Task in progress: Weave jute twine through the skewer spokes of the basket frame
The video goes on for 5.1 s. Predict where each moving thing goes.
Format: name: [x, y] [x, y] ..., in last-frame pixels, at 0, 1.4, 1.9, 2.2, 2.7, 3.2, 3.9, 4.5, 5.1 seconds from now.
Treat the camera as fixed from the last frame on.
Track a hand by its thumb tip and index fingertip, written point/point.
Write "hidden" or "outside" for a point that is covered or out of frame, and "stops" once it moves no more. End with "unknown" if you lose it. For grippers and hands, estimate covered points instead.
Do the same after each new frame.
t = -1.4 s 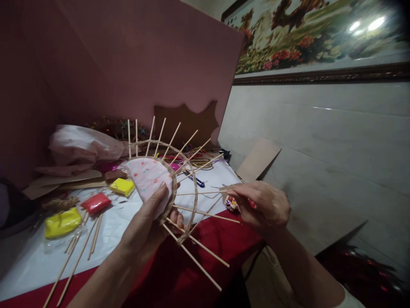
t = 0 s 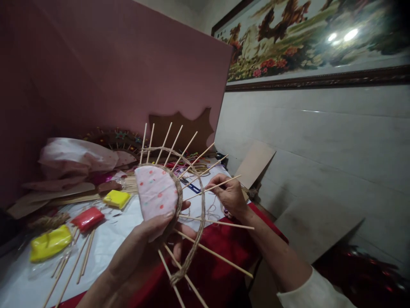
semicircular basket frame with skewer spokes: [169, 192] [181, 201] [183, 202] [182, 202] [187, 204] [186, 204] [188, 206] [190, 208] [192, 209]
jute twine strand: [211, 204] [217, 187] [217, 185] [221, 180] [220, 181] [222, 175] [217, 177] [227, 169] [225, 169]
left hand: [175, 216]/[189, 207] [181, 223]/[196, 225] [182, 223]/[198, 221] [182, 224]/[194, 219] [183, 231]/[197, 224] [178, 226]/[199, 229] [175, 223]/[186, 223] unknown
right hand: [205, 185]/[208, 188] [215, 174]/[218, 177] [216, 171]/[223, 173] [222, 162]/[228, 165] [215, 167]/[223, 165] [227, 162]/[227, 161] [214, 165]/[218, 167] [228, 149]/[233, 153] [223, 147]/[227, 149]

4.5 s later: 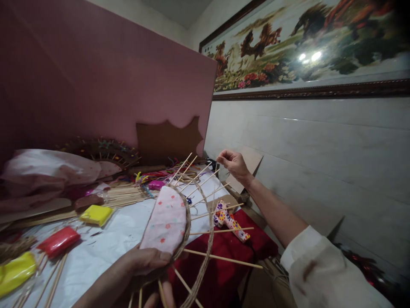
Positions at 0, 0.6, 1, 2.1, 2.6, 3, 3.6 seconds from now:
semicircular basket frame with skewer spokes: [178, 222] [180, 224] [184, 229] [186, 231] [187, 231] [190, 236] [190, 236]
jute twine strand: [216, 178] [214, 178] [204, 188] [215, 176] [213, 175] [207, 176] [197, 178]
right hand: [215, 158]/[221, 161] [211, 156]/[215, 158] [198, 171]/[202, 176] [212, 151]/[216, 157] [211, 151]/[216, 155] [198, 156]/[204, 159] [180, 163]/[189, 161]

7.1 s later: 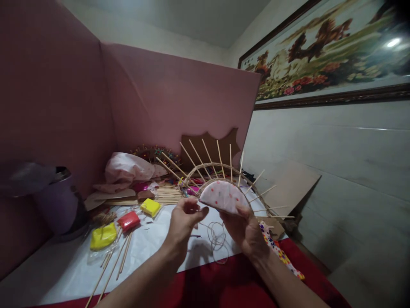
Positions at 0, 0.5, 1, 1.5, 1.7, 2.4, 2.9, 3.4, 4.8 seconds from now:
jute twine strand: [217, 238] [215, 234] [214, 238] [204, 228] [203, 224] [206, 238] [205, 246] [208, 248] [186, 237]
left hand: [210, 205]/[201, 203] [188, 198]/[188, 201] [193, 205]/[195, 205] [191, 207]/[191, 211] [192, 209]/[192, 214] [196, 214]/[197, 219] [198, 218]/[197, 221] [198, 217]/[197, 222] [175, 201]/[172, 204]
right hand: [234, 203]/[231, 191] [232, 204]/[227, 195] [220, 198]/[219, 195] [206, 194]/[201, 196] [207, 197]/[201, 200] [210, 198]/[204, 201] [214, 196]/[204, 201] [213, 196]/[208, 201] [216, 193]/[216, 196]

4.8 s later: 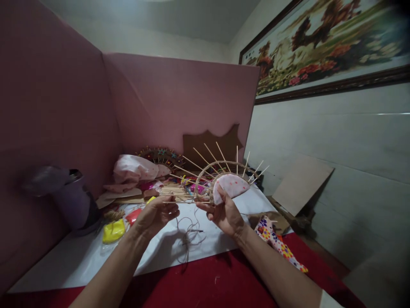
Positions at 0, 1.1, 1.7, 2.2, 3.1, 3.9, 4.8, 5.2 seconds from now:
jute twine strand: [186, 231] [192, 220] [188, 223] [179, 228] [165, 223] [183, 223] [159, 230] [159, 229]
left hand: [175, 198]/[173, 200] [196, 211]/[203, 209] [193, 211]/[196, 211] [189, 201]/[191, 201] [184, 201]/[178, 207] [198, 209]/[191, 218] [194, 205]/[194, 203] [193, 207]/[194, 206]
right hand: [215, 189]/[215, 192] [216, 187]/[214, 190] [215, 188]/[208, 190] [212, 189]/[209, 192] [213, 190]/[209, 193] [213, 191]/[205, 192] [213, 191]/[211, 193] [213, 191]/[211, 192]

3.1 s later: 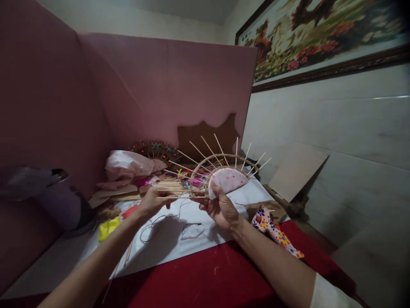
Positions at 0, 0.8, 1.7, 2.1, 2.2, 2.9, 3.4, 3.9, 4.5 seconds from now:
semicircular basket frame with skewer spokes: [224, 175] [222, 175] [226, 177] [225, 177] [227, 178] [221, 178] [218, 178] [212, 180] [213, 179]
jute twine strand: [161, 220] [180, 218] [155, 227] [156, 226] [189, 207] [180, 212] [179, 211] [173, 209] [172, 195]
left hand: [180, 196]/[174, 203] [195, 204]/[189, 213] [191, 199]/[191, 197] [190, 202]/[191, 201] [187, 201]/[187, 202] [185, 198]/[185, 197] [190, 196]/[188, 200] [188, 195]/[183, 201] [163, 191]/[161, 188]
right hand: [210, 184]/[205, 187] [210, 185]/[202, 186] [209, 185]/[207, 187] [210, 185]/[208, 186] [210, 184]/[209, 185] [209, 185]/[202, 185] [208, 186]/[197, 189] [205, 190]/[193, 196] [205, 190]/[196, 195]

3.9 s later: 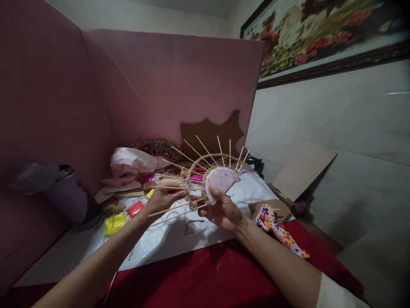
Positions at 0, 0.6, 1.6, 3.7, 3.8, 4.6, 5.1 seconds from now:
semicircular basket frame with skewer spokes: [215, 178] [216, 176] [211, 179] hidden [208, 183] stops
jute twine strand: [176, 205] [175, 192] [174, 198] [182, 213] [181, 214] [175, 198] [170, 190]
left hand: [191, 192]/[186, 198] [166, 188]/[164, 185] [179, 184]/[175, 186] [195, 207]/[194, 208] [196, 209]/[195, 209] [165, 189]/[163, 189] [158, 177]/[157, 178]

